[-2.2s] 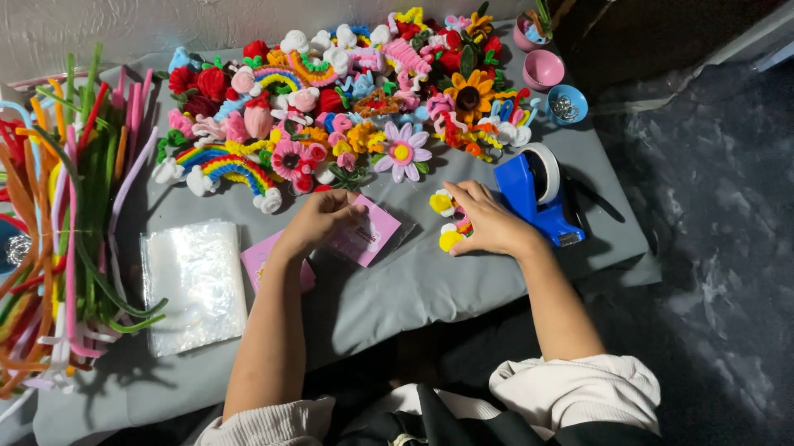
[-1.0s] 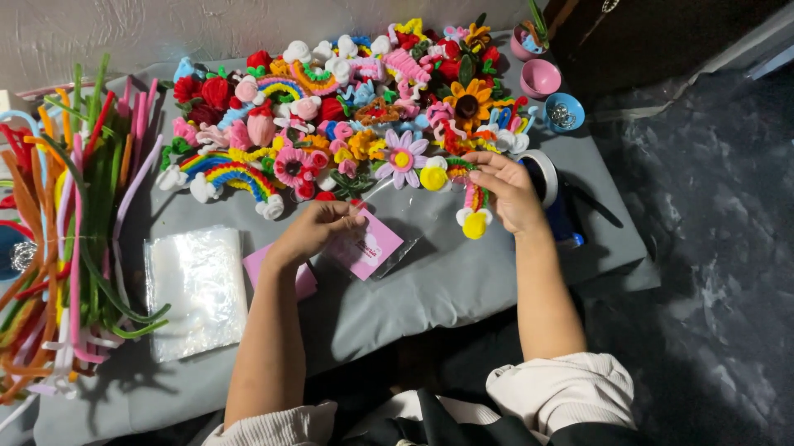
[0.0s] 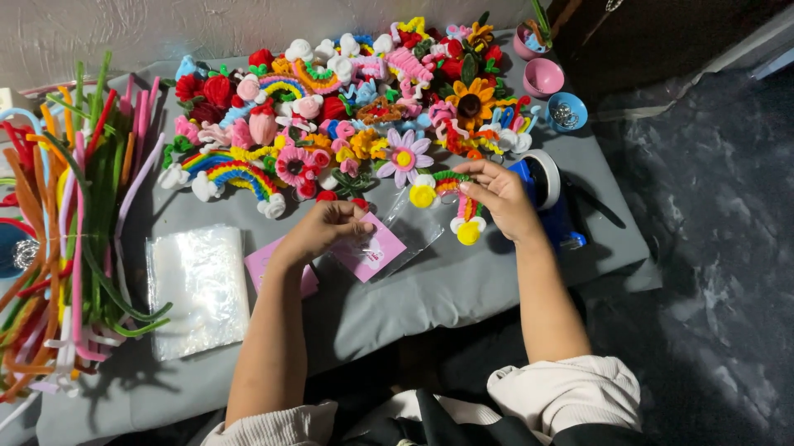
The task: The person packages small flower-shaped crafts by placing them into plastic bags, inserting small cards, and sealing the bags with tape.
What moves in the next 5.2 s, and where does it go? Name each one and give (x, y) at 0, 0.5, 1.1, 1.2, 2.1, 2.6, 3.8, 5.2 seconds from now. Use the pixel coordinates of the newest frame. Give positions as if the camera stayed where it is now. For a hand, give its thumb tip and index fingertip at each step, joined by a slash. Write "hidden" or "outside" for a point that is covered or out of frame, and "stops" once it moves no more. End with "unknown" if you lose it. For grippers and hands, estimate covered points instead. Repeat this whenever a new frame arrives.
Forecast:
pipe-cleaner rainbow with yellow pompoms: (452, 198) (424, 217) (408, 220) (407, 216) (410, 206) (407, 209) (388, 228) (397, 194)
clear plastic bag: (387, 237) (388, 245) (385, 254) (384, 252) (385, 255) (381, 259) (379, 255) (384, 207)
pink logo card: (370, 248) (373, 257) (375, 260) (374, 258) (379, 263) (379, 268) (379, 265) (375, 210)
left hand: (375, 231)/(374, 230) (376, 233)/(380, 234) (381, 237)/(381, 232) (380, 236)/(380, 230) (386, 233)/(384, 234) (382, 236)/(378, 240) (377, 232)/(378, 226) (359, 208)/(367, 187)
right hand: (459, 186)/(455, 168) (423, 202)/(412, 187) (409, 206)/(404, 192) (418, 201)/(414, 185) (432, 190)/(426, 183) (425, 191)/(419, 180) (413, 216)/(411, 211) (424, 206)/(423, 194)

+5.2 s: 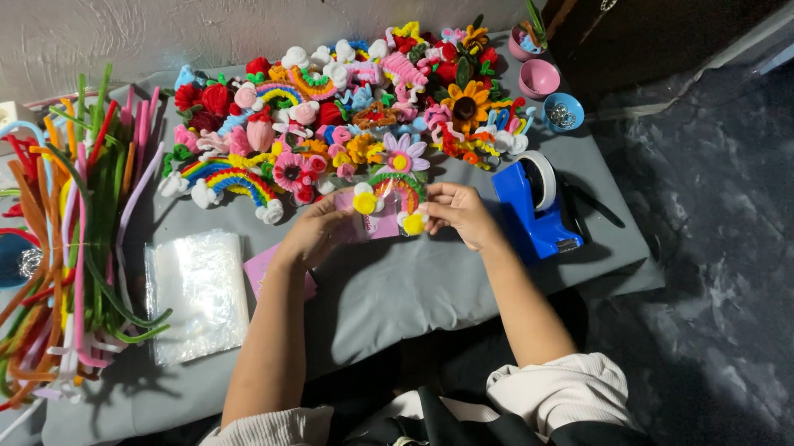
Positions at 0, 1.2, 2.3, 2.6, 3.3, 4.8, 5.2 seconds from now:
pipe-cleaner rainbow with yellow pompoms: (392, 198) (391, 201) (380, 210) stops
pink logo card: (371, 214) (363, 215) (364, 215) (366, 213) (373, 211) (388, 208) (386, 210)
left hand: (354, 213)/(362, 191) (351, 217)/(359, 200) (343, 191)/(358, 209) (360, 191)/(369, 196) (372, 199)/(370, 193) (377, 195)/(380, 197) (375, 205)/(372, 211)
right hand: (419, 209)/(418, 198) (416, 191)/(415, 189) (401, 198)/(399, 185) (390, 199)/(391, 190) (399, 203)/(399, 197) (392, 206)/(406, 212) (389, 209)/(399, 213)

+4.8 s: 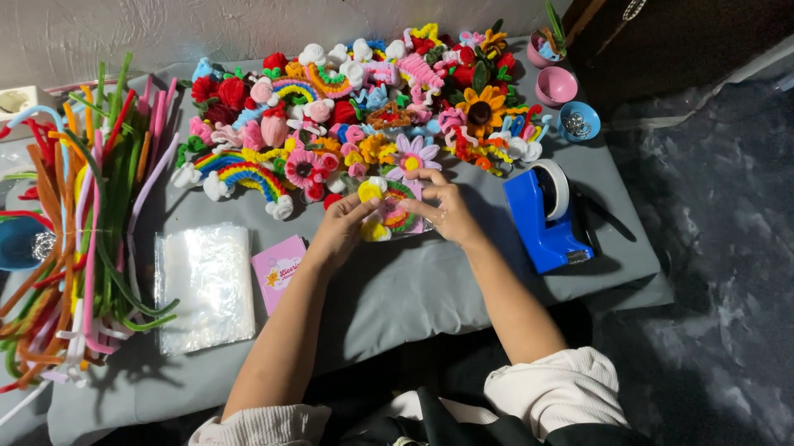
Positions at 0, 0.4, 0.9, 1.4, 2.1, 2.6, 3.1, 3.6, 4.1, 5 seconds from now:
pipe-cleaner rainbow with yellow pompoms: (388, 208) (388, 212) (382, 208) (383, 208) (376, 213) (387, 256) (396, 250) (405, 245) (401, 240) (404, 246)
clear plastic bag: (396, 211) (395, 214) (394, 212) (395, 212) (387, 208) (388, 246) (410, 238) (408, 262) stops
pink logo card: (397, 208) (395, 210) (392, 208) (393, 208) (383, 210) (391, 249) (410, 238) (407, 261) stops
left hand: (387, 194)/(390, 197) (384, 204)/(381, 210) (384, 197)/(380, 203) (383, 199)/(380, 204) (372, 212)/(372, 202) (370, 225)/(366, 219) (383, 238)/(378, 236) (379, 274)/(363, 261) (392, 271)/(390, 246) (389, 277)/(387, 249)
right hand: (402, 206)/(415, 213) (398, 209)/(408, 214) (409, 206)/(412, 203) (411, 200)/(414, 198) (434, 199)/(431, 201) (428, 217)/(424, 218) (444, 229)/(445, 223) (436, 273)/(441, 268) (441, 275)/(450, 268) (585, 242)/(582, 235)

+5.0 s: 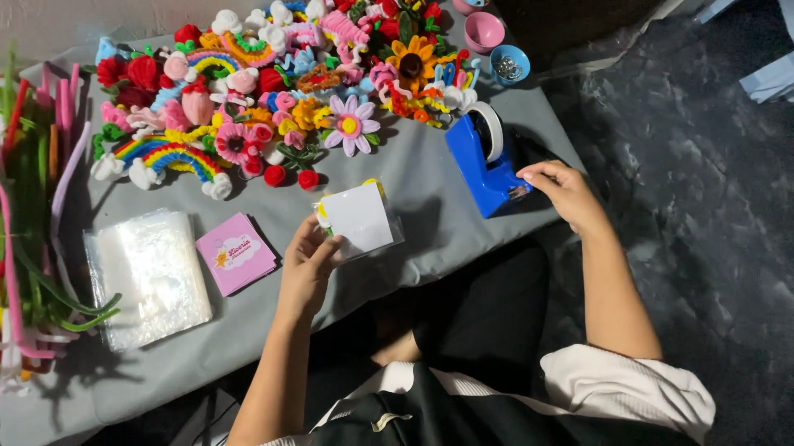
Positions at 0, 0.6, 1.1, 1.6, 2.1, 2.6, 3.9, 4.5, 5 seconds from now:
pipe-cleaner rainbow with yellow pompoms: (351, 204) (349, 205) (351, 202) (348, 202) (345, 204) (348, 205) (351, 210) (365, 215) (356, 223)
clear plastic bag: (360, 222) (357, 222) (360, 220) (356, 220) (354, 221) (356, 221) (360, 225) (370, 237) (356, 226)
pink logo card: (359, 221) (355, 222) (357, 220) (354, 220) (351, 221) (355, 221) (361, 224) (370, 237) (356, 220)
left hand: (340, 236)/(335, 210) (337, 237)/(332, 211) (336, 237)/(331, 212) (334, 237)/(330, 211) (332, 237)/(327, 211) (333, 238)/(328, 214) (346, 237)/(345, 211) (349, 248)/(349, 222) (321, 259)/(323, 229)
right hand: (524, 176)/(521, 171) (527, 199)/(528, 199) (523, 198)/(521, 199) (522, 200)/(520, 204) (530, 200)/(525, 201) (531, 200)/(529, 202) (368, 236)/(378, 221) (373, 225)/(397, 171) (372, 279)/(369, 247)

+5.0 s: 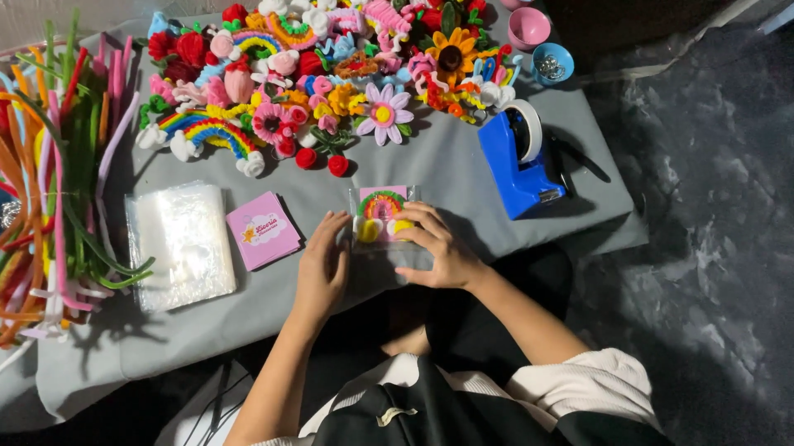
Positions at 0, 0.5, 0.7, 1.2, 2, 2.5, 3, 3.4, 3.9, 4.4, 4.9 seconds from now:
pipe-cleaner rainbow with yellow pompoms: (383, 214) (382, 215) (382, 215) (383, 213) (381, 217) (378, 217) (378, 216) (375, 221) (370, 223) (369, 229) (359, 241)
clear plastic bag: (383, 217) (382, 215) (382, 214) (383, 212) (382, 219) (378, 218) (378, 219) (375, 224) (370, 225) (369, 232) (360, 245)
pink logo card: (383, 211) (382, 209) (381, 209) (382, 206) (382, 211) (377, 211) (378, 211) (375, 215) (370, 218) (368, 224) (357, 237)
left hand: (346, 246)/(351, 217) (386, 246)/(365, 193) (386, 247)/(365, 195) (388, 248)/(365, 195) (354, 196)/(359, 199) (335, 199)/(349, 208) (337, 196)/(348, 191) (350, 202)/(358, 206) (346, 201)/(353, 210) (337, 206)/(350, 216) (325, 220)/(338, 228)
right hand: (394, 272)/(394, 239) (386, 240)/(390, 194) (387, 241)/(392, 195) (385, 246)/(388, 195) (408, 181)/(404, 174) (401, 184)/(396, 195) (406, 185)/(401, 195) (401, 188)/(398, 203) (397, 188)/(397, 205) (393, 191)/(393, 203) (407, 185)/(404, 188)

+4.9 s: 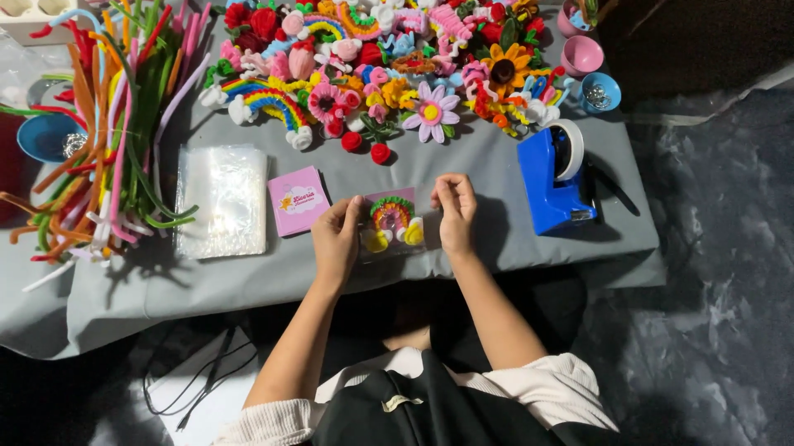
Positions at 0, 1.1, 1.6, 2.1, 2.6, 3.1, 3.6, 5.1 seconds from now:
pipe-cleaner rainbow with yellow pompoms: (392, 221) (347, 258) (435, 182) stops
clear plastic bag: (392, 224) (347, 262) (435, 184) stops
pink logo card: (392, 216) (348, 251) (435, 175) stops
pink logo card: (299, 201) (299, 201) (299, 201) (299, 201) (299, 201) (299, 199) (350, 139) (405, 104)
clear plastic bag: hidden hidden hidden (224, 202) (224, 202) (223, 201) (229, 176) (373, 180)
left hand: (359, 199)/(370, 209) (316, 223)/(326, 232) (305, 177)/(301, 164) (265, 191)/(248, 166) (193, 189)/(168, 179) (175, 185)/(175, 178) (253, 142)/(240, 125) (372, 146)/(371, 150)
right hand: (442, 180)/(438, 183) (416, 192)/(412, 190) (448, 182)/(460, 146) (464, 146)/(471, 132) (306, 184)/(335, 184) (307, 197)/(331, 191) (356, 135)/(369, 91) (427, 103)/(429, 89)

